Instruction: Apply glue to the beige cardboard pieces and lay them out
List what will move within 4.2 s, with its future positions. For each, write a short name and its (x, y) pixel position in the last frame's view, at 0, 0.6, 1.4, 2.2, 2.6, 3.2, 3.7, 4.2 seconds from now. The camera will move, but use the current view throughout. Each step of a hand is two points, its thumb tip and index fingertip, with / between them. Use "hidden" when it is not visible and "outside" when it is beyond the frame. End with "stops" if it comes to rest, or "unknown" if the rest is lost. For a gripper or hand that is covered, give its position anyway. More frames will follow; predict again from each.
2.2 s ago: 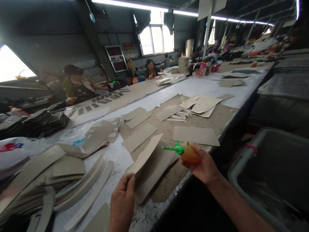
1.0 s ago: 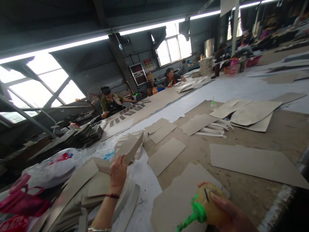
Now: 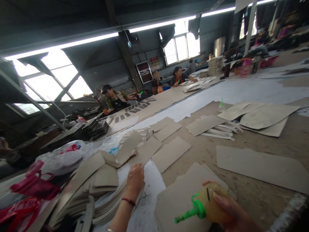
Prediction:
glue bottle with green nozzle: (213, 202) (213, 215) (199, 217) (235, 196) (243, 191) (233, 188) (245, 188) (194, 216)
left hand: (143, 167)/(143, 166) outside outside outside outside outside outside outside
right hand: (214, 192)/(206, 185) (205, 215)/(209, 192) (192, 219)/(193, 196) (223, 198)/(230, 178) (232, 190)/(237, 173) (226, 188)/(228, 172) (235, 187)/(240, 171) (188, 217)/(190, 195)

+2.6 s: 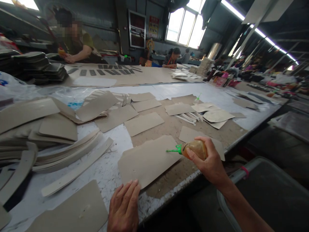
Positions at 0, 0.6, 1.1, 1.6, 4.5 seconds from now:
glue bottle with green nozzle: (195, 150) (190, 148) (197, 148) (159, 162) (246, 170)
beige cardboard piece: (150, 160) (150, 160) (150, 160) (150, 160) (190, 112)
left hand: (129, 198)/(140, 186) (129, 199)/(139, 186) (128, 201)/(139, 189) (132, 208)/(144, 194) (193, 94)/(185, 96)
right hand: (189, 149)/(195, 140) (185, 148)/(190, 139) (192, 147)/(198, 138) (153, 162)/(159, 149) (255, 166)/(239, 160)

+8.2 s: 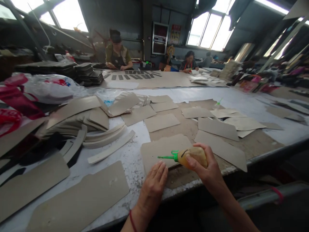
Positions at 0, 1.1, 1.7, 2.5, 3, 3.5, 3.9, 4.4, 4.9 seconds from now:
glue bottle with green nozzle: (192, 158) (172, 150) (213, 151) (206, 144) (208, 143) (190, 148) (167, 146) (187, 141) (205, 139)
right hand: (187, 156)/(193, 148) (167, 150)/(173, 140) (207, 148)/(217, 143) (200, 141)/(207, 136) (203, 141)/(211, 135) (186, 147)/(193, 140) (163, 146)/(169, 137) (182, 140)/(189, 134) (199, 136)/(207, 132)

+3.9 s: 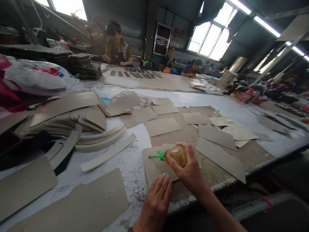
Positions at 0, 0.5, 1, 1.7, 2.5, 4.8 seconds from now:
glue bottle with green nozzle: (175, 157) (196, 152) (212, 150) (217, 159) (244, 183) hidden
beige cardboard piece: (162, 162) (162, 162) (162, 162) (162, 162) (168, 158) hidden
left hand: (167, 191)/(172, 182) (165, 193)/(172, 182) (161, 191)/(171, 182) (162, 182)/(170, 174) (167, 177)/(172, 177) unknown
right hand: (171, 156)/(177, 146) (191, 151)/(197, 144) (207, 147)/(214, 143) (217, 153)/(215, 151) (250, 175)/(240, 172) unknown

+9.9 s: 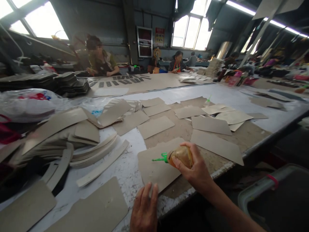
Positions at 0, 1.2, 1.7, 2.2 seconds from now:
glue bottle with green nozzle: (180, 158) (201, 142) (191, 147) (207, 147)
right hand: (176, 157)/(181, 146) (196, 140)/(202, 134) (188, 147)/(192, 139) (204, 142)/(209, 140)

